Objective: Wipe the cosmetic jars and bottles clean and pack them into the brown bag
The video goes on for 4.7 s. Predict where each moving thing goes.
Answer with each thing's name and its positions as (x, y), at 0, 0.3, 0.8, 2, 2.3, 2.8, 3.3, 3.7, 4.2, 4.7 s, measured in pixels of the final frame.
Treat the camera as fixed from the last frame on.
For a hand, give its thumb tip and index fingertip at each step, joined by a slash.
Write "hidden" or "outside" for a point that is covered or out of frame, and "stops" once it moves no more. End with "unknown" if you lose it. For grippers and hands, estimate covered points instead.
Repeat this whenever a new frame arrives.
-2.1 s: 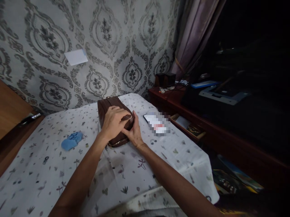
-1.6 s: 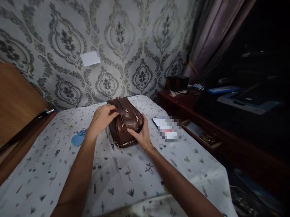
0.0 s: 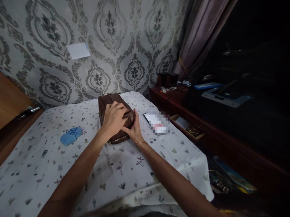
left hand: (127, 115)/(127, 114) (128, 109)/(125, 114) (124, 116)/(126, 117) (110, 111)/(106, 118) (112, 114)/(107, 121) (121, 122)/(128, 116) (127, 119)/(129, 114) (127, 118)/(127, 120) (126, 123)/(128, 127) (126, 121)/(128, 122)
right hand: (119, 126)/(134, 108) (118, 126)/(134, 109) (118, 126)/(134, 108) (120, 128)/(113, 120) (119, 128)/(120, 119) (119, 126)/(131, 116) (123, 125)/(134, 115) stops

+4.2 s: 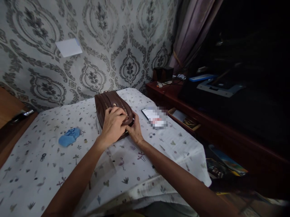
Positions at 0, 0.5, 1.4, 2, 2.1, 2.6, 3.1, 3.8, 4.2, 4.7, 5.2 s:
left hand: (125, 120)/(127, 124) (125, 118)/(127, 119) (121, 136)/(126, 127) (122, 136)/(127, 127) (123, 135)/(128, 126) (126, 129)/(128, 120) (126, 130)/(130, 122) (125, 133)/(129, 125) (125, 133)/(129, 125) (127, 132)/(129, 125) (122, 133)/(127, 125)
right hand: (122, 122)/(131, 111) (122, 122)/(131, 110) (125, 120)/(131, 108) (125, 106)/(127, 110) (125, 105)/(127, 109) (127, 106)/(130, 111) (128, 109)/(130, 113) (129, 110)/(130, 114) (129, 110)/(131, 114) (128, 111)/(130, 114) (128, 120)/(132, 110)

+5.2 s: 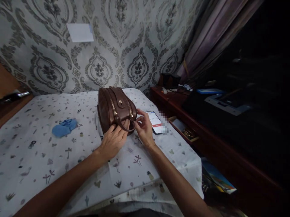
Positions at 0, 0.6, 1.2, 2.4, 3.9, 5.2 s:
left hand: (123, 133)/(128, 125) (123, 132)/(128, 124) (124, 131)/(129, 124) (113, 136)/(120, 126) (113, 137)/(119, 126) (112, 138)/(119, 129)
right hand: (132, 120)/(136, 110) (131, 119)/(138, 108) (131, 118)/(137, 106) (116, 113)/(111, 110) (118, 116)/(115, 114) (119, 115)/(117, 117)

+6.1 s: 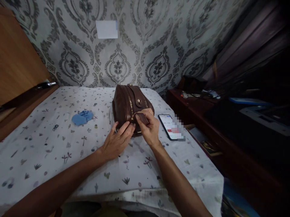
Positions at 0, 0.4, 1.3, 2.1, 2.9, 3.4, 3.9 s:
brown leather bag: (132, 109) (132, 110) (131, 110) (130, 109) (132, 109) (138, 109) (135, 111)
left hand: (127, 136)/(135, 128) (128, 137)/(134, 131) (128, 138)/(133, 134) (128, 138)/(130, 137) (132, 133)/(133, 125) (147, 118)/(151, 115) (149, 112)/(146, 114)
right hand: (137, 115)/(135, 118) (136, 117)/(135, 120) (135, 118)/(135, 121) (134, 121)/(134, 124) (137, 129)/(133, 122) (155, 116)/(165, 103) (146, 120)/(152, 114)

